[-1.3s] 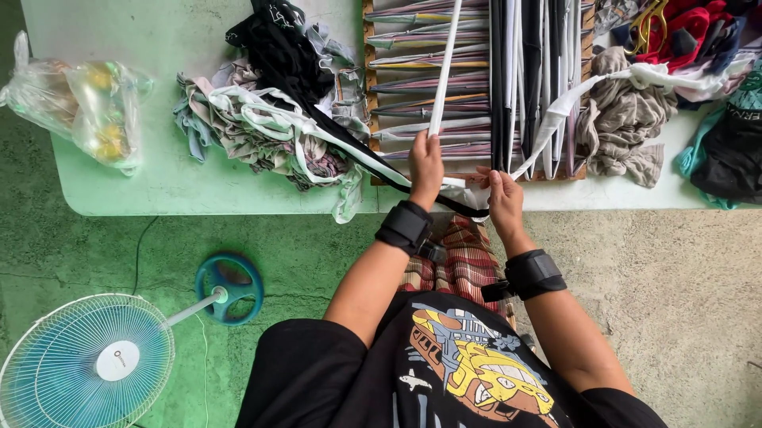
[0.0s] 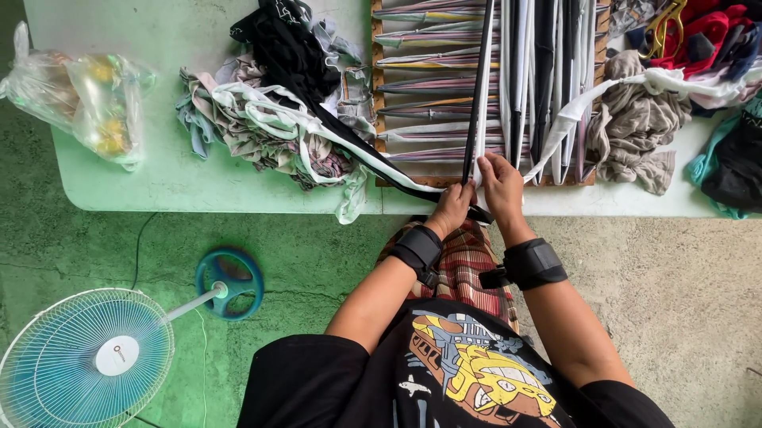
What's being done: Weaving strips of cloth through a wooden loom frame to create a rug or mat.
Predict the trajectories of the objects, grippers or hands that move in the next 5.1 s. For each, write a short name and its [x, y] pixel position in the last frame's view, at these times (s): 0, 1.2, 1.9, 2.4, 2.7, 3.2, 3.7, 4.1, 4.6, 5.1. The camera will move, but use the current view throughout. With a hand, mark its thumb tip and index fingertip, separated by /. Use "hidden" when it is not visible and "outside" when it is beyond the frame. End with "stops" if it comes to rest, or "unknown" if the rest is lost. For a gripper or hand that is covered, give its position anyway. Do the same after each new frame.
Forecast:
white cloth strip: [481, 145] [483, 151] [495, 144] [483, 181] [484, 172] [484, 176] [498, 150] [548, 150] [495, 189] [504, 177]
black cloth strip: [468, 164] [470, 151] [492, 189] [486, 189] [475, 169] [470, 173] [479, 144] [483, 150] [480, 186] [499, 173]
left hand: [471, 180]/[473, 199] [470, 189]/[474, 199] [475, 88]/[471, 93] outside outside outside [477, 94]/[480, 101] [486, 165]/[497, 177] [482, 201]/[478, 213] [497, 194]/[491, 195]
right hand: [482, 158]/[479, 153] [472, 170]/[473, 169] [503, 158]/[496, 170] [491, 211]/[493, 223] [487, 214]/[494, 221] [480, 217]/[496, 219] [493, 179]/[491, 190] [544, 166]/[554, 150] [497, 205]/[497, 202] [505, 196]/[507, 195]

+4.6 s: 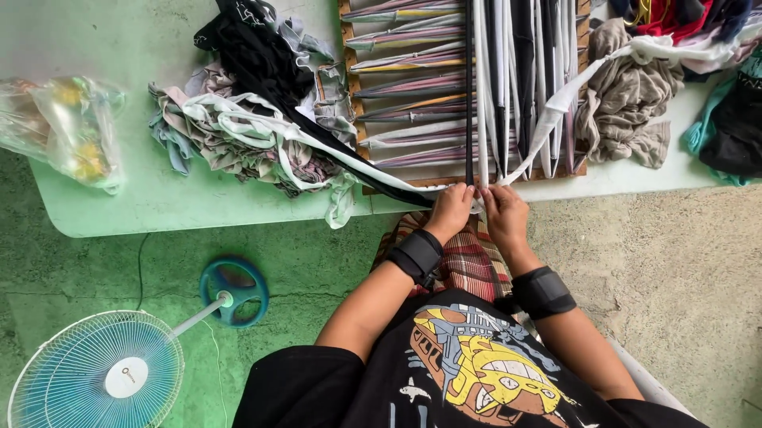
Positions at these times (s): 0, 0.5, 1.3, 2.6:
white cloth strip: [483, 172] [492, 159] [482, 135] [479, 138]
black cloth strip: [469, 170] [486, 155] [478, 150] [473, 145]
left hand: [472, 185]/[469, 197] [487, 177]/[481, 178] [478, 178]/[470, 184] [469, 149]/[462, 150]
right hand: [486, 188]/[487, 185] [494, 178]/[496, 177] [486, 156]/[476, 147] [520, 176]/[524, 175]

